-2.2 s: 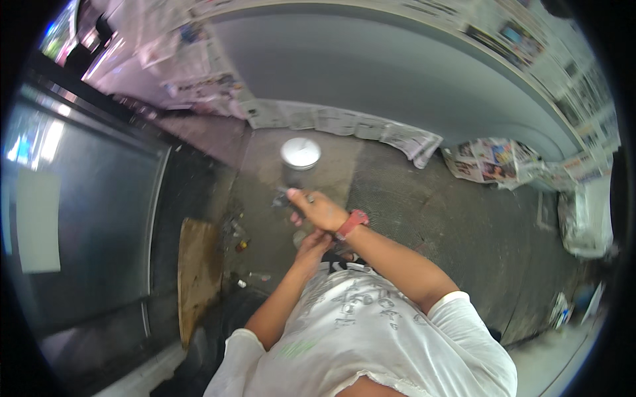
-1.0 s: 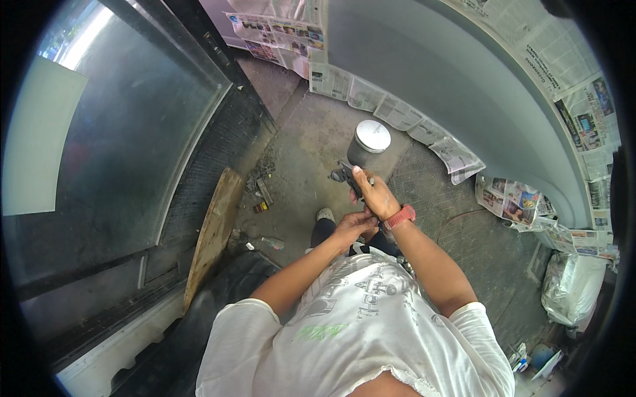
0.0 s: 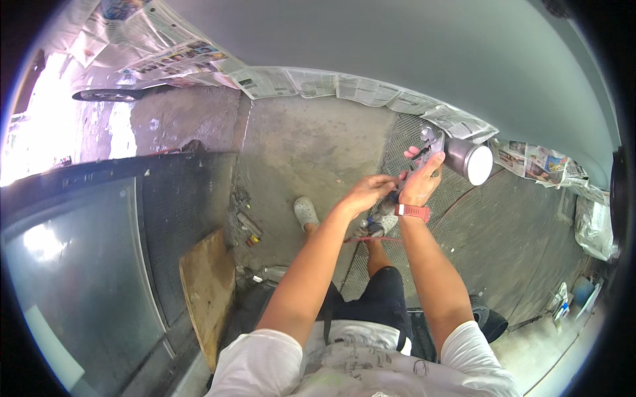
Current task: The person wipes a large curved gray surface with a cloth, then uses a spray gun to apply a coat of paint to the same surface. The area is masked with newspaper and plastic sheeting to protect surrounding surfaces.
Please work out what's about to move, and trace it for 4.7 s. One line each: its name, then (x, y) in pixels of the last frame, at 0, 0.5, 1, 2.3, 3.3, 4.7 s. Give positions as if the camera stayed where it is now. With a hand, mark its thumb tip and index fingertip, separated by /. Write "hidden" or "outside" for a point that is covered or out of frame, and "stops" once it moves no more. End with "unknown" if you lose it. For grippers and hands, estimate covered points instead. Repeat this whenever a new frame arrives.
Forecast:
metal spray gun with white-lidded cup and air hose: (445, 155) (311, 103) (390, 115) (474, 147) (429, 115) (497, 138)
left hand: (394, 184)/(396, 181) (265, 259)/(268, 263) (296, 237)/(296, 235) (403, 186)/(405, 186) (384, 173)/(389, 169) (278, 247)/(278, 243)
right hand: (444, 153)/(426, 146) (300, 111)/(295, 111) (383, 118)/(369, 120) (471, 151)/(451, 144) (419, 122)/(403, 123) (491, 141)/(467, 136)

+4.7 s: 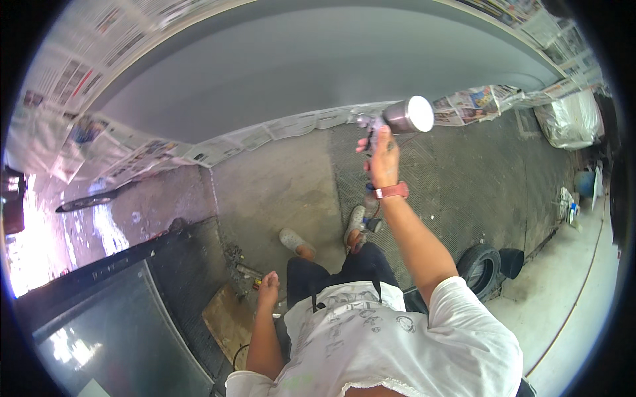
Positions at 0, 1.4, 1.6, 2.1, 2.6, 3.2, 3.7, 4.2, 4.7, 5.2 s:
metal spray gun with white-lidded cup and air hose: (392, 119) (453, 120) (496, 130) (543, 129) (466, 100) (179, 118) (379, 68) (532, 109) (556, 123) (466, 115)
left hand: (274, 274)/(275, 272) (271, 267)/(269, 265) (285, 262)/(282, 261) (307, 263)/(300, 260) (293, 267)/(289, 264) (238, 264)/(240, 263) (247, 249)/(248, 248) (281, 242)/(278, 241) (288, 261)/(281, 259) (287, 254)/(280, 251)
right hand: (384, 126)/(369, 130) (448, 132)/(430, 132) (494, 137)/(475, 135) (542, 122)/(525, 121) (462, 108)/(436, 107) (166, 144)/(180, 149) (373, 84)/(350, 88) (531, 113)/(508, 110) (553, 114)/(537, 113) (460, 120)/(441, 120)

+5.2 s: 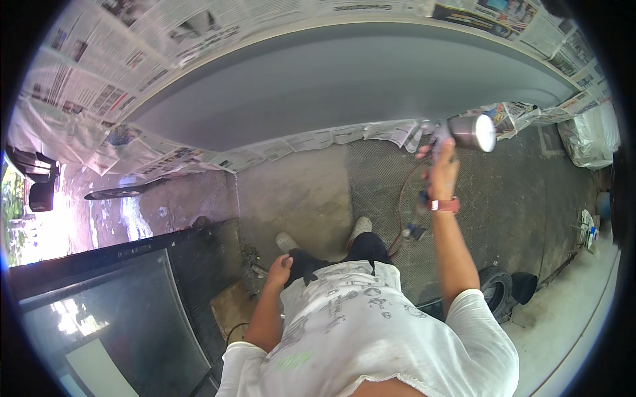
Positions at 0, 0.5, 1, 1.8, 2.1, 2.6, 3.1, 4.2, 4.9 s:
metal spray gun with white-lidded cup and air hose: (456, 132) (223, 152) (217, 166) (238, 163) (173, 158) (221, 140) (293, 179) (264, 182) (260, 176)
left hand: (291, 258)/(286, 255) (250, 263)/(252, 262) (245, 266)/(247, 264) (249, 262)/(252, 262) (246, 262)/(249, 262) (246, 236)/(251, 231) (272, 219)/(288, 217) (256, 219)/(266, 217) (253, 253)/(264, 252)
right hand: (448, 138)/(432, 138) (214, 171)/(220, 172) (204, 176)/(209, 174) (226, 171)/(232, 164) (166, 174)/(174, 173) (210, 155)/(223, 141) (264, 190)/(273, 180) (239, 193)/(250, 178) (247, 183)/(258, 171)

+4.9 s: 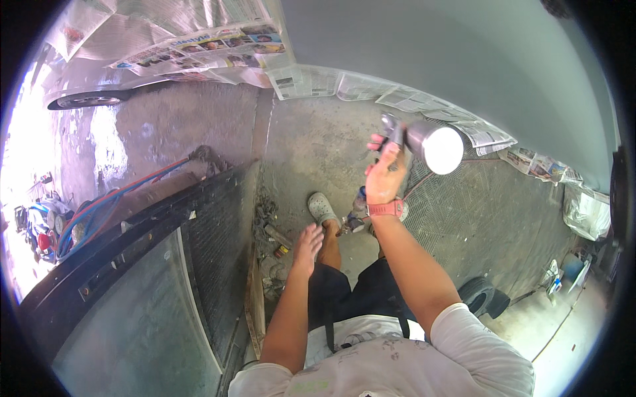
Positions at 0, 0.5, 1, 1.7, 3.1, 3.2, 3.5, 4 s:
metal spray gun with white-lidded cup and air hose: (413, 139) (326, 103) (398, 141) (408, 125) (543, 193) (537, 189) (461, 145) (374, 88)
left hand: (307, 228)/(314, 225) (307, 263)/(307, 264) (317, 255)/(318, 255) (317, 265)/(315, 263) (359, 262)/(353, 260) (358, 262)/(353, 259) (345, 255)/(340, 251) (315, 268)/(313, 265)
right hand: (393, 142)/(399, 125) (303, 118)/(313, 97) (373, 143)/(384, 128) (394, 135)/(393, 122) (543, 195)/(528, 191) (534, 191)/(519, 188) (450, 156)/(448, 139) (370, 114)/(357, 98)

